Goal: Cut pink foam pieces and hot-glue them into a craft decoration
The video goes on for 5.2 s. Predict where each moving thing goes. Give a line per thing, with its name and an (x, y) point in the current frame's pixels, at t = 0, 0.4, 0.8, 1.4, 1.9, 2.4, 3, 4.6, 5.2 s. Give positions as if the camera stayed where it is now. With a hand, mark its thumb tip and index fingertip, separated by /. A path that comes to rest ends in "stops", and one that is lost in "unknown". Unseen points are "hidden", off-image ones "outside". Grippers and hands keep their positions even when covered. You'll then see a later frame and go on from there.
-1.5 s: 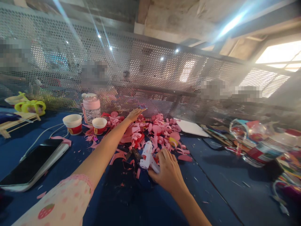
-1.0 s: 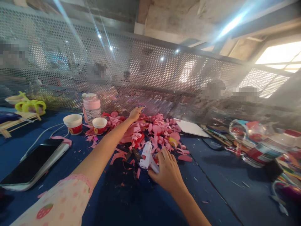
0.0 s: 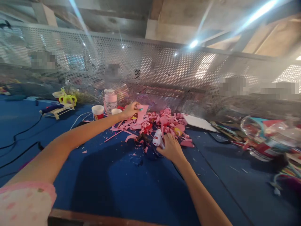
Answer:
white hot glue gun: (158, 139) (163, 151) (182, 161) (185, 167) stops
triangular pink foam piece: (142, 114) (124, 131) (126, 158) (125, 145) stops
left hand: (142, 110)/(141, 106) (121, 134)/(128, 131) (119, 177)/(130, 159) (111, 138)/(106, 134) (112, 140)/(109, 140) (117, 138)/(114, 137) (122, 153)/(127, 142) (141, 118)/(140, 114) (139, 121)/(141, 108)
right hand: (159, 145)/(162, 140) (165, 157)/(167, 153) (182, 164)/(189, 166) (151, 152)/(158, 144) (149, 145)/(155, 142) (154, 142)/(160, 139) (152, 143)/(159, 139) stops

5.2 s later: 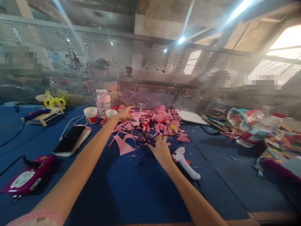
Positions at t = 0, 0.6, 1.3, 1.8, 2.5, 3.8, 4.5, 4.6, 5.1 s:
pink foam piece with round cutout: (137, 116) (134, 114) (143, 136) (139, 136) (148, 135) (148, 138) hidden hidden hidden
red and white paper cup: (111, 114) (111, 114) (111, 114) (110, 115) (124, 139) (135, 135) (143, 134) (145, 134) (148, 140)
left hand: (135, 121)/(136, 107) (132, 119)/(137, 109) (131, 140)/(134, 130) (114, 120)/(114, 111) (117, 142)/(130, 132) (135, 143)/(138, 123) (136, 127)/(139, 117) (131, 118)/(135, 120) (135, 121)/(139, 126)
right hand: (150, 143)/(155, 139) (151, 142)/(157, 138) (140, 138)/(139, 138) (145, 136)/(146, 134) (154, 133)/(154, 133) (147, 138)/(147, 137) (151, 134)/(146, 134) (153, 135)/(146, 133) (156, 140)/(149, 133)

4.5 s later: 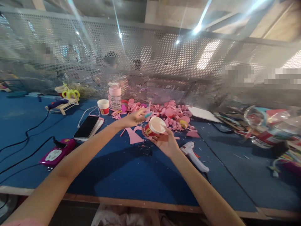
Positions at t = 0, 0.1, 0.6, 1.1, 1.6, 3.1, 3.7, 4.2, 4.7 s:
red and white paper cup: (155, 127) (156, 126) (159, 132) (156, 133) (159, 134) (151, 129) (152, 129) (153, 126) (154, 127)
left hand: (150, 119)/(151, 110) (145, 110)/(147, 113) (149, 113)/(151, 119) (156, 122)/(154, 124) (157, 124)/(156, 120) (149, 125)/(151, 128) (149, 124)/(151, 127) (151, 122)/(149, 124) (152, 117)/(150, 125)
right hand: (163, 127)/(157, 127) (164, 127)/(157, 126) (168, 133)/(160, 126) (163, 140)/(158, 129) (165, 141)/(162, 133) (158, 129)/(157, 129) (159, 128)/(157, 127) (160, 129)/(174, 119) (153, 132)/(160, 121)

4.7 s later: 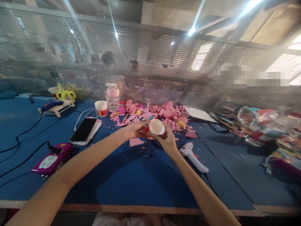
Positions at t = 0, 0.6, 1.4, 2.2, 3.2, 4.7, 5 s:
left hand: (152, 118)/(150, 126) (153, 122)/(153, 127) (149, 118)/(150, 127) (151, 119)/(151, 125) (153, 122)/(152, 125) (150, 126)/(153, 126) (150, 124)/(153, 126)

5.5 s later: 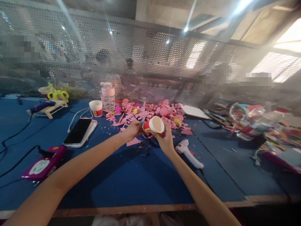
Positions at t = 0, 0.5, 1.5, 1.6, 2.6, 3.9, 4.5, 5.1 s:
red and white paper cup: (154, 126) (154, 126) (150, 124) (149, 123) (145, 140) (132, 135) (137, 138) (133, 138)
left hand: (146, 125)/(149, 125) (146, 125)/(148, 126) (145, 119)/(145, 122) (143, 117)/(144, 121) (141, 152)/(141, 125) (128, 128)/(133, 135) (133, 130)/(134, 137) (118, 127)/(125, 129)
right hand: (152, 131)/(161, 120) (152, 132)/(161, 121) (151, 132)/(158, 120) (159, 129)/(161, 122) (163, 130)/(152, 131) (153, 133)/(158, 125) (136, 144)/(139, 127) (131, 142)/(133, 128)

